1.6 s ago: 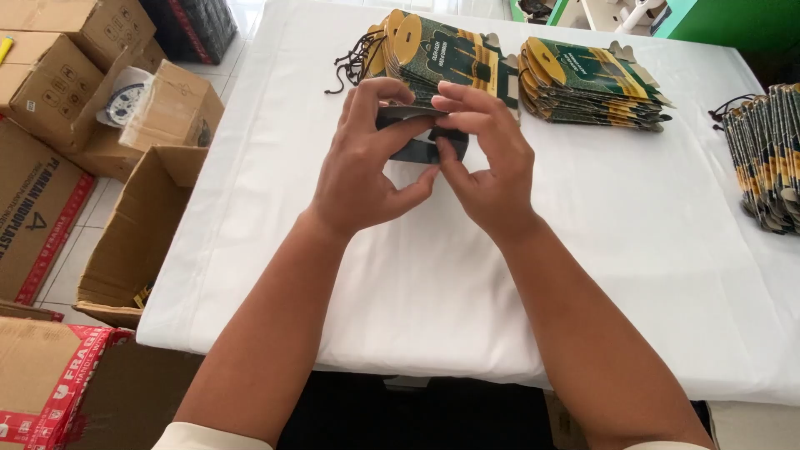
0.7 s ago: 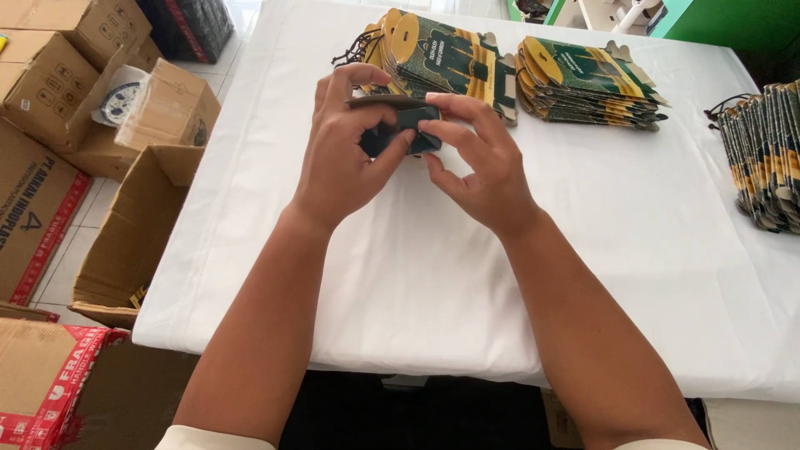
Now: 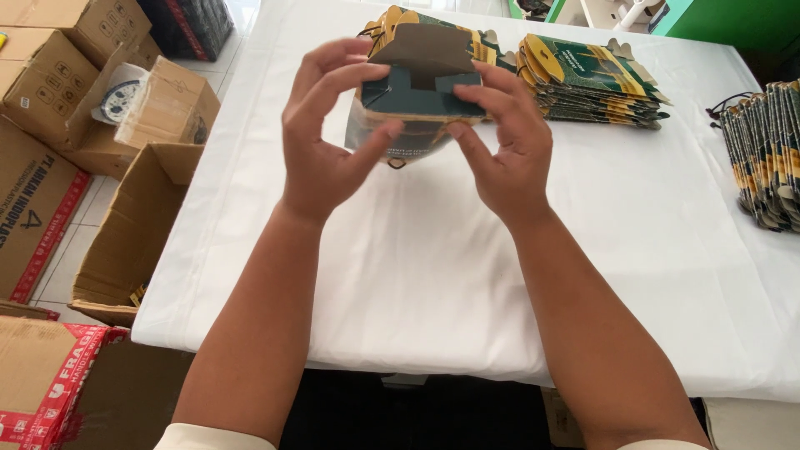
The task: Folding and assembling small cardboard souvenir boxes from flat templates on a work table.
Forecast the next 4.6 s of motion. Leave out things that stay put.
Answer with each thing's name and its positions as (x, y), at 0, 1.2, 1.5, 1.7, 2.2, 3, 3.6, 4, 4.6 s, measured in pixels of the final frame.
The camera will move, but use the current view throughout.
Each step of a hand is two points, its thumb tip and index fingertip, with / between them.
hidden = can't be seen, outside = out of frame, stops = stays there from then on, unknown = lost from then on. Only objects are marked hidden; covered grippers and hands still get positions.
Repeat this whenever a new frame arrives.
green and gold cardboard souvenir box: (419, 100) (441, 149) (439, 145) (435, 139) (433, 135) (422, 143) (433, 143) (422, 60) (433, 126)
left hand: (397, 114)/(383, 71) (452, 225)/(433, 130) (453, 214)/(430, 139) (450, 202)/(419, 146) (454, 182)/(414, 136) (433, 173)/(399, 116) (438, 163)/(414, 110) (371, 92)/(341, 81) (442, 179)/(409, 98)
right hand: (453, 119)/(460, 91) (474, 121)/(463, 98) (471, 120)/(463, 101) (429, 150)/(449, 112) (431, 170)/(455, 86) (441, 171)/(451, 95) (451, 165)/(480, 104) (465, 100)/(498, 59) (447, 140)/(477, 71)

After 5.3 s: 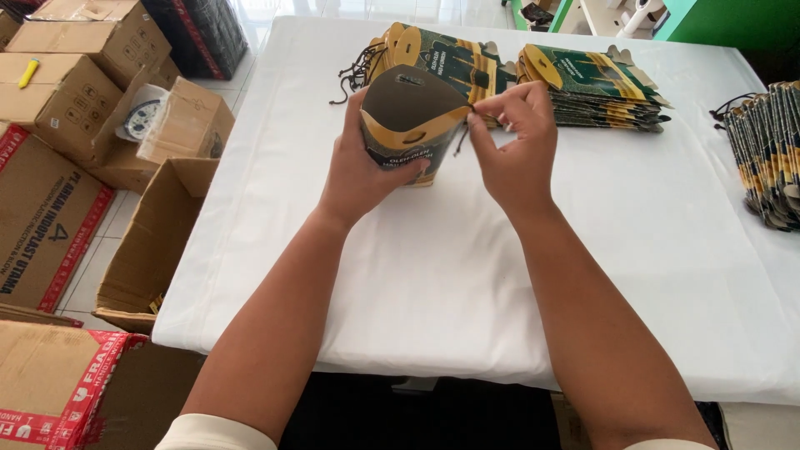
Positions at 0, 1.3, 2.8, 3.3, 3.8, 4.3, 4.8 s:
green and gold cardboard souvenir box: (412, 130) (425, 152) (422, 154) (422, 160) (419, 160) (421, 162) (294, 136)
left hand: (428, 161)/(384, 90) (410, 136)/(405, 99) (410, 142)/(399, 101) (412, 140)/(402, 136) (419, 136)/(423, 124) (413, 144)/(417, 123) (294, 170)/(244, 105)
right hand: (472, 112)/(473, 109) (454, 131)/(447, 112) (450, 148)/(458, 96) (448, 147)/(466, 142) (423, 143)/(424, 114) (443, 161)/(447, 114) (412, 185)/(433, 101)

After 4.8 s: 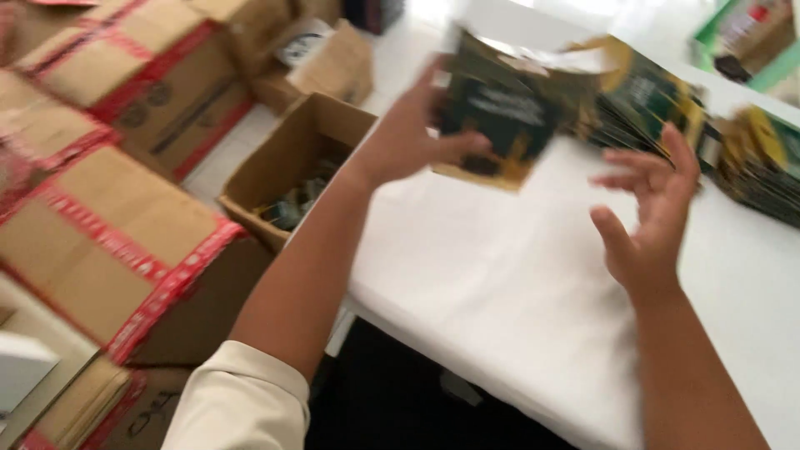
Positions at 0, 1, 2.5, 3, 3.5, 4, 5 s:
green and gold cardboard souvenir box: (648, 93) (648, 93) (625, 167) (640, 155) (625, 151) (640, 160) (633, 172)
left hand: (487, 147)/(469, 68) (575, 151)/(583, 127) (619, 164)/(622, 136) (640, 176)/(640, 130) (640, 207)/(619, 93) (647, 210)/(643, 115) (631, 152)/(642, 145)
right hand: (598, 209)/(670, 133) (613, 170)/(628, 167) (687, 176)/(738, 161) (685, 177)/(684, 155) (673, 183)/(701, 135) (689, 186)/(720, 145) (696, 187)/(681, 184)

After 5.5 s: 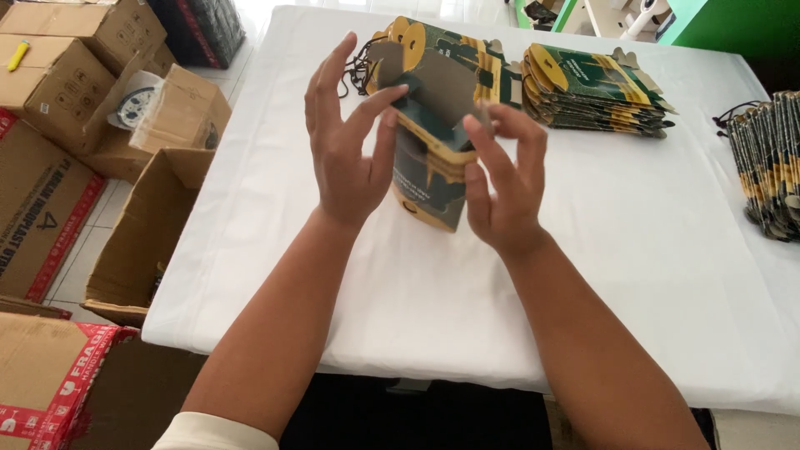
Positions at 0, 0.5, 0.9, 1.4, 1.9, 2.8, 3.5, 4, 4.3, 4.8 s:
green and gold cardboard souvenir box: (432, 138) (455, 134) (455, 136) (452, 130) (449, 127) (459, 136) (451, 138) (446, 134) (445, 121) (465, 113)
left hand: (387, 106)/(405, 87) (441, 174)/(447, 134) (437, 165)/(442, 122) (436, 161)/(438, 153) (440, 156)/(439, 150) (465, 170)/(458, 116) (460, 175)/(452, 150) (453, 177)/(443, 160) (454, 160)/(422, 131) (432, 138)/(424, 109)
right hand: (479, 160)/(469, 123) (463, 174)/(492, 117) (456, 160)/(464, 146) (459, 158)/(461, 156) (455, 156)/(454, 145) (478, 141)/(470, 120) (467, 167)/(481, 141) (474, 188)/(447, 157) (464, 257)/(461, 132) (510, 132)/(494, 108)

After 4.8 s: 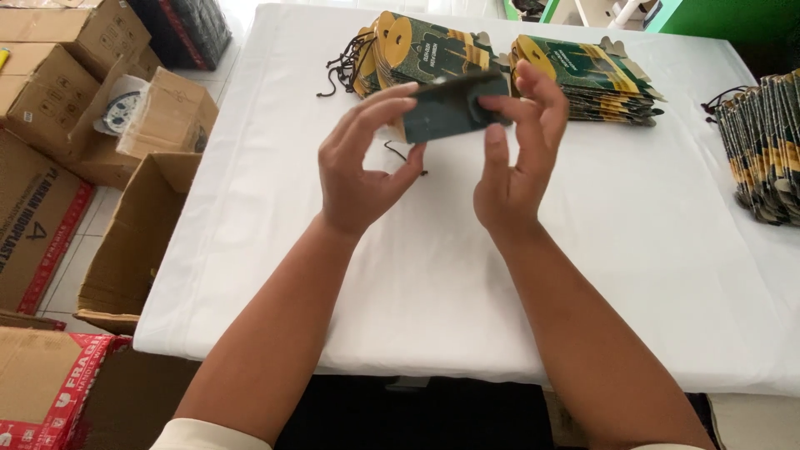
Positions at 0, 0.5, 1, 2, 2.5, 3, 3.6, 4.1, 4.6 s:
green and gold cardboard souvenir box: (452, 108) (459, 125) (458, 125) (426, 126) (425, 127) (410, 109) (428, 95) (420, 104) (424, 110)
left hand: (421, 133)/(411, 104) (446, 157)/(400, 150) (442, 158)/(405, 163) (435, 148)/(430, 130) (435, 150)/(436, 144) (419, 130)/(415, 107) (393, 117)/(381, 93) (397, 123)/(377, 74) (454, 187)/(407, 78)
right hand: (499, 125)/(482, 101) (456, 131)/(453, 126) (453, 144)/(459, 146) (445, 150)/(441, 120) (441, 141)/(432, 120) (436, 143)/(442, 112) (472, 125)/(472, 106) (435, 151)/(469, 112) (424, 153)/(438, 106)

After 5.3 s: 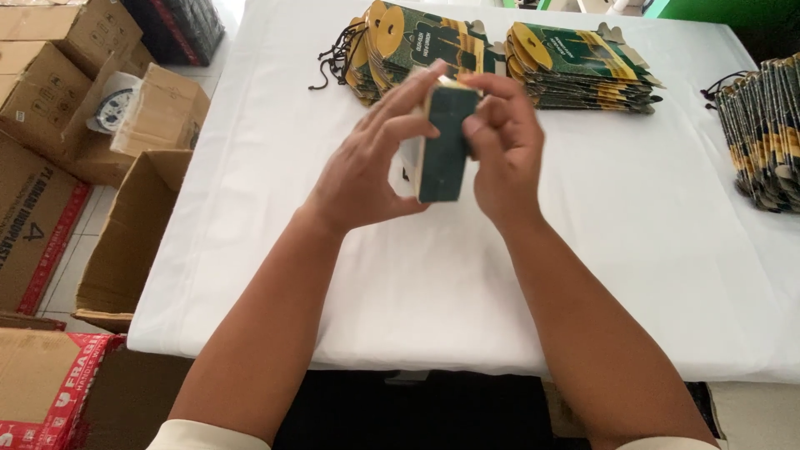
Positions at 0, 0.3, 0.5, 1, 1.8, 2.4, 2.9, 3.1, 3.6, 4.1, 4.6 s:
green and gold cardboard souvenir box: (440, 141) (441, 141) (440, 140) (439, 137) (436, 128) (436, 129) (423, 113) (425, 113) (432, 136) (431, 140) (412, 73)
left hand: (446, 185)/(440, 132) (441, 191)/(431, 140) (441, 183)/(423, 134) (436, 182)/(416, 131) (451, 178)/(414, 119) (447, 178)/(414, 121) (434, 162)/(407, 93) (412, 151)/(368, 57) (413, 161)/(408, 96) (410, 159)/(408, 109) (378, 105)/(342, 59)
right hand: (474, 122)/(471, 93) (473, 115)/(468, 95) (432, 143)/(459, 94) (447, 135)/(456, 90) (461, 130)/(470, 71) (458, 131)/(464, 70) (418, 157)/(459, 78) (456, 147)/(467, 83) (441, 165)/(464, 97) (449, 161)/(464, 114) (468, 101)/(562, 42)

